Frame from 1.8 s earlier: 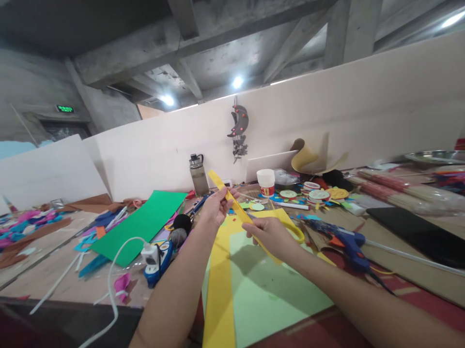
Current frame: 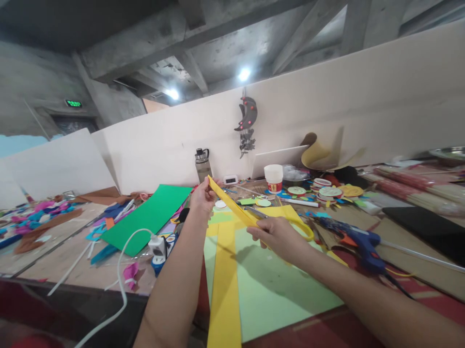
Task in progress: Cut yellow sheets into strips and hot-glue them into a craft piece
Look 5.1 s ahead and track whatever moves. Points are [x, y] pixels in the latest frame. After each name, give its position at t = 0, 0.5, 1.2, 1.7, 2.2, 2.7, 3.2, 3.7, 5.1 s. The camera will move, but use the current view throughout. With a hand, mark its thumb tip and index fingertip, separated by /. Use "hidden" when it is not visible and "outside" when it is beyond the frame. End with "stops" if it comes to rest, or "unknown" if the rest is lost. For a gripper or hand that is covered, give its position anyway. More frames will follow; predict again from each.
narrow yellow strip: [242, 215] [245, 214] [242, 209] [233, 203] [231, 198] [255, 201] [251, 211] [251, 214] [260, 225]
left hand: [208, 178]/[212, 179] [212, 173]/[220, 178] [210, 178]/[221, 182] [216, 182]/[221, 183] [221, 180]/[226, 182] [258, 193]/[263, 198] [235, 188]/[239, 189] [223, 179]/[228, 183] [226, 185]/[231, 188]
right hand: [248, 227]/[257, 242] [250, 226]/[257, 241] [254, 220]/[257, 237] [252, 222]/[254, 237] [264, 204]/[262, 211] [258, 214]/[260, 226] [254, 219]/[258, 233] [254, 222]/[258, 236] [252, 220]/[258, 239]

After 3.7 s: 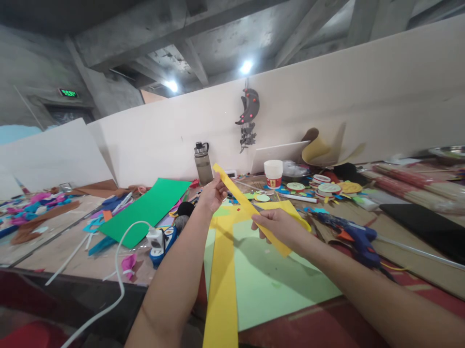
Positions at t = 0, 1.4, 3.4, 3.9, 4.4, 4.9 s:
narrow yellow strip: [249, 208] [257, 219] [237, 208] [234, 199] [249, 212] [257, 206]
left hand: [222, 173]/[227, 177] [225, 179]/[230, 183] [208, 178]/[216, 179] [223, 182]/[227, 183] [244, 189]/[249, 191] [242, 184]/[246, 185]
right hand: [252, 216]/[255, 230] [250, 214]/[255, 233] [252, 222]/[253, 233] [258, 209]/[251, 207] [256, 219]/[241, 219] [255, 208]/[249, 208]

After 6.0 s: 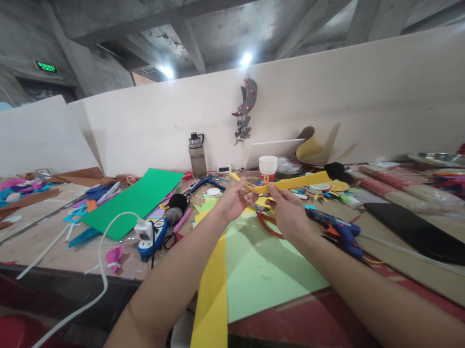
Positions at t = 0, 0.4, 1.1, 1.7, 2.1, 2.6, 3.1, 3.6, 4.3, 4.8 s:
narrow yellow strip: [270, 188] [254, 189] [246, 195] [238, 187] [226, 182] [214, 178] [221, 178] [218, 175] [200, 172] [210, 174]
scissors with red and yellow handles: [264, 216] [264, 216] [264, 216] [264, 216] [267, 214] [258, 188] [276, 183] [266, 212] [314, 213] [274, 195]
left hand: [242, 177]/[247, 184] [236, 176]/[237, 173] [241, 179]/[237, 179] [243, 183]/[238, 184] [231, 179]/[227, 180] [218, 173]/[215, 177] [223, 178]/[222, 176] [216, 171]/[216, 171] [200, 170]/[200, 171] [210, 171]/[209, 172]
right hand: [268, 186]/[263, 187] [257, 197]/[250, 187] [249, 209]/[249, 202] [259, 191]/[259, 192] [270, 211]/[267, 208] [254, 194]/[255, 183] [261, 186]/[262, 187] [268, 217]/[265, 211] [310, 233]/[273, 222] [256, 195]/[263, 206]

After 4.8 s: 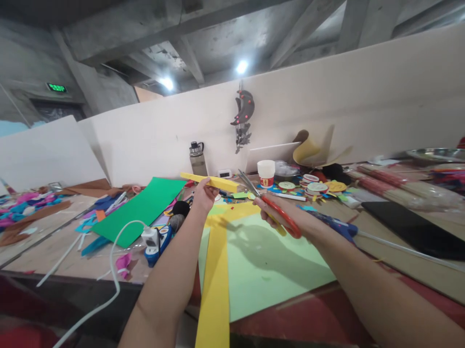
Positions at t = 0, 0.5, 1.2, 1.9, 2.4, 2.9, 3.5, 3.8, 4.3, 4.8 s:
scissors with red and yellow handles: [263, 200] [258, 211] [255, 209] stops
left hand: [210, 178]/[209, 179] [209, 175]/[206, 177] [214, 175]/[211, 176] [214, 175]/[211, 175] [214, 175]/[210, 175] [214, 175]/[211, 175] [218, 176]/[215, 176] [218, 175]/[214, 175] [223, 177]/[220, 177] [222, 176]/[219, 176]
right hand: [253, 200]/[261, 210] [253, 209]/[257, 220] [250, 211]/[255, 221] [248, 212]/[254, 221] [248, 212]/[252, 221] [248, 211]/[253, 221] [247, 213]/[257, 221] [247, 211]/[253, 222] [246, 211]/[259, 221] [246, 212]/[259, 223]

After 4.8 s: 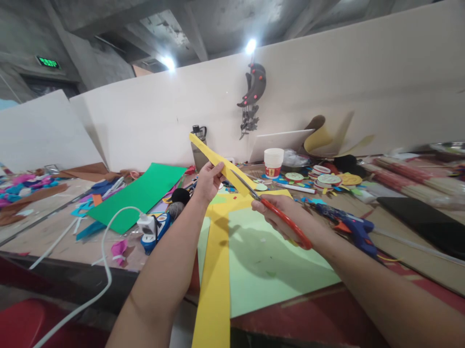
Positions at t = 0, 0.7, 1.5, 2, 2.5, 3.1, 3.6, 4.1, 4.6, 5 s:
narrow yellow strip: [220, 162] [223, 164] [225, 165] [226, 166] [219, 168] [219, 166] [219, 167] [219, 167] [229, 170] [234, 173]
left hand: [225, 162]/[222, 162] [224, 161]/[223, 165] [228, 162]/[226, 165] [229, 162]/[227, 166] [218, 160]/[215, 167] [219, 160]/[216, 166] [220, 160]/[217, 166] [219, 160]/[218, 164] [228, 163]/[226, 167] [234, 165]/[233, 169]

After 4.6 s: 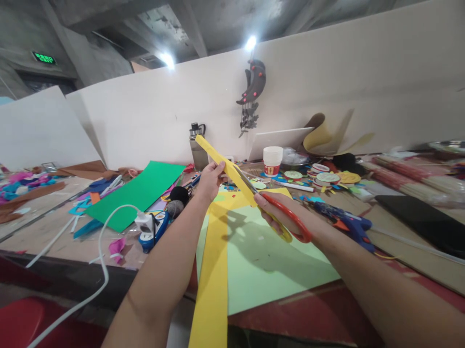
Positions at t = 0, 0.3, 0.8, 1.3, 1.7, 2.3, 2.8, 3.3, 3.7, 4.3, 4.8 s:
narrow yellow strip: [227, 168] [233, 171] [232, 171] [233, 171] [230, 170] [235, 173] [238, 174] [238, 175] [237, 174] [241, 180] [241, 180]
left hand: [227, 161]/[225, 165] [233, 163]/[232, 167] [232, 163]/[231, 167] [232, 163]/[232, 167] [230, 161]/[229, 165] [234, 162]/[233, 167] stops

